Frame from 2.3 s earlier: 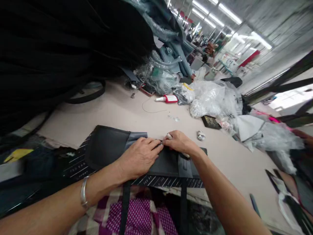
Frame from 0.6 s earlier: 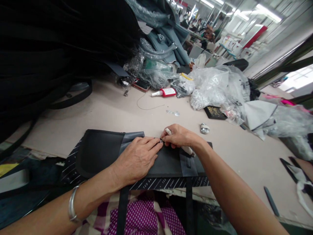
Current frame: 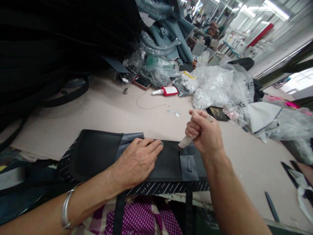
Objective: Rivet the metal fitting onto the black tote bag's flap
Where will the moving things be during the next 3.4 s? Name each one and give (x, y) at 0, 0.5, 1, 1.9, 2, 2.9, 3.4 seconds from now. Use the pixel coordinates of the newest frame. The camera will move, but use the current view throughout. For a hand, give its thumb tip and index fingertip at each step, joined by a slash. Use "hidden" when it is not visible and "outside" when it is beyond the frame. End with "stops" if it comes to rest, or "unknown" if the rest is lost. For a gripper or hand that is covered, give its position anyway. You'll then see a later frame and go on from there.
white-handled hand tool: (193, 134) (182, 138) (180, 139) (177, 140) (172, 142) (165, 139) (141, 135)
right hand: (187, 112)/(189, 116) (198, 119)/(193, 126) (198, 117)/(192, 124) (177, 125)/(170, 130) (168, 127)/(162, 131) (156, 126)/(150, 131) (128, 125)/(128, 133)

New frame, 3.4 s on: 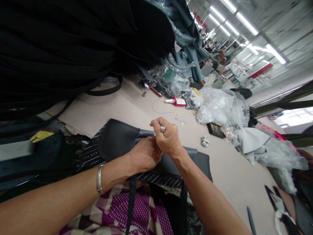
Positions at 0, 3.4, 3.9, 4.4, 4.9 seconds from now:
black tote bag: (155, 157) (159, 156) (229, 109) outside outside
white-handled hand tool: (162, 131) (215, 127) stops
left hand: (159, 151)/(165, 146) (156, 151)/(161, 153) (111, 106)/(117, 103) (117, 128)/(122, 122) (116, 127)/(122, 122)
right hand: (154, 122)/(151, 128) (187, 187)/(175, 181) unknown

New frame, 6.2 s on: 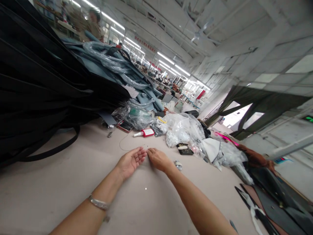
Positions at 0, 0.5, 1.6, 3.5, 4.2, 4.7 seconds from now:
handful of silver washers: (150, 153) (149, 153) (150, 154) hidden (135, 157) (135, 157)
right hand: (150, 157)/(146, 155) (153, 158)/(150, 158) (155, 154)/(152, 154) (144, 148)/(143, 148) (154, 157)/(150, 157) (155, 157)/(152, 154)

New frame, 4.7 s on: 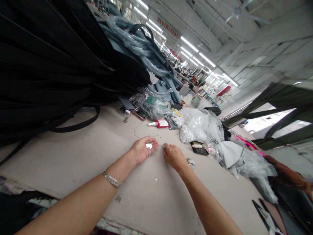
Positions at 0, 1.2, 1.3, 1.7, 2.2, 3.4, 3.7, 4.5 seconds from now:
left hand: (149, 137)/(155, 138) (149, 138)/(155, 138) (149, 138)/(155, 138) (150, 138)/(154, 138) (149, 137)/(156, 138) (146, 130)/(150, 131) (162, 142)/(166, 142) (128, 105)/(125, 102)
right hand: (167, 150)/(164, 146) (165, 143)/(160, 140) (165, 147)/(162, 147) (164, 148)/(162, 148) (167, 140)/(163, 139) (158, 135)/(153, 134) unknown

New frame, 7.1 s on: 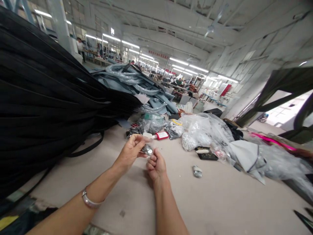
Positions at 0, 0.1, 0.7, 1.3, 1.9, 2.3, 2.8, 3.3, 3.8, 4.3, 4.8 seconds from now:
handful of silver washers: hidden hidden hidden hidden hidden hidden hidden hidden (170, 211) (172, 205) (172, 201)
small clear bag of metal fittings: (147, 148) (150, 158) (157, 206) (152, 218) (154, 216) (154, 214) (153, 220) (153, 225) (153, 223) stops
left hand: (147, 141)/(142, 140) (150, 152)/(145, 146) (158, 209)/(155, 183) (157, 217)/(156, 192) (159, 218)/(151, 192) (159, 224)/(155, 201) (160, 233)/(159, 208) outside/(161, 212) outside/(163, 207) stops
right hand: (155, 147)/(152, 150) (161, 147)/(156, 152) (170, 186)/(175, 175) (162, 196)/(162, 190) (181, 186)/(184, 192) (188, 208)/(184, 192) (177, 204)/(171, 202) (176, 175)/(177, 177) (175, 174)/(175, 176) (174, 174)/(173, 174) (170, 189)/(171, 172)

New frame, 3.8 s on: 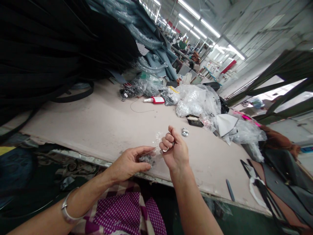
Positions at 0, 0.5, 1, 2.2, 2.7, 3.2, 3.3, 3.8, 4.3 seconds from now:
handful of silver washers: (163, 150) (165, 147) (166, 144) (149, 158) (150, 154) (158, 158) (159, 162) (158, 167) (151, 177)
small clear bag of metal fittings: (148, 158) (149, 157) (148, 157) (147, 157) (150, 153) (158, 156) (159, 161) (159, 166) (152, 171)
left hand: (151, 167)/(156, 150) (151, 167)/(156, 150) (151, 166)/(155, 150) (151, 165)/(155, 149) (149, 156)/(150, 146) unknown
right hand: (171, 126)/(170, 128) (170, 126)/(168, 127) (165, 136)/(167, 124) (170, 127)/(169, 124) (203, 143)/(194, 149) (161, 154)/(160, 156) (165, 153)/(161, 158) (164, 155)/(160, 160) (155, 162)/(155, 155)

